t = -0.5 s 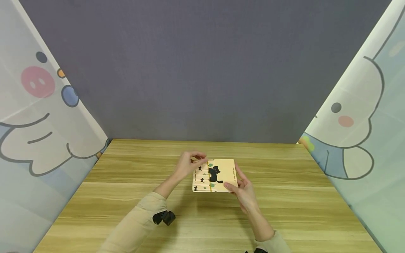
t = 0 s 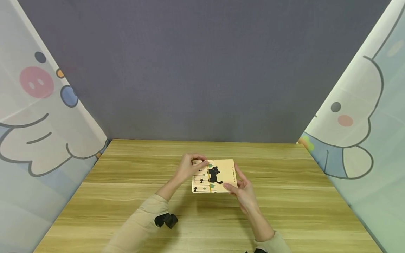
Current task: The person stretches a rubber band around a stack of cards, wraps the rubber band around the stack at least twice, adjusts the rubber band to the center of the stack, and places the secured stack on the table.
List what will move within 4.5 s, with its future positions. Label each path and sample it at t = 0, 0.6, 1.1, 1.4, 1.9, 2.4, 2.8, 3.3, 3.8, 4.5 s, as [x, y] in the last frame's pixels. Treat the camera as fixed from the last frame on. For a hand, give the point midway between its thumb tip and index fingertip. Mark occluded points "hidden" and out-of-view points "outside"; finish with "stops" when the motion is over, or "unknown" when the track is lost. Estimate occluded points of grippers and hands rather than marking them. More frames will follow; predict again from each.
yellow rubber band: [209, 176] [210, 177] [210, 177] [209, 179] [209, 177] [209, 178] [210, 178] [211, 176] [213, 174] [216, 170]
left hand: [208, 164] [210, 164] [209, 165] [211, 166] [208, 163] [210, 165] [212, 166] [211, 162] [205, 161] [204, 182]

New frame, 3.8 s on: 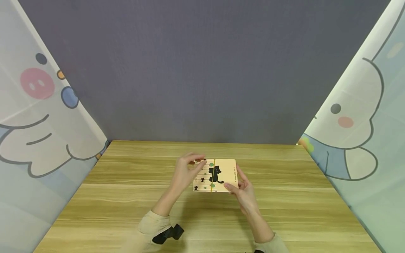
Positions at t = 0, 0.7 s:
left hand: [205, 162] [204, 184]

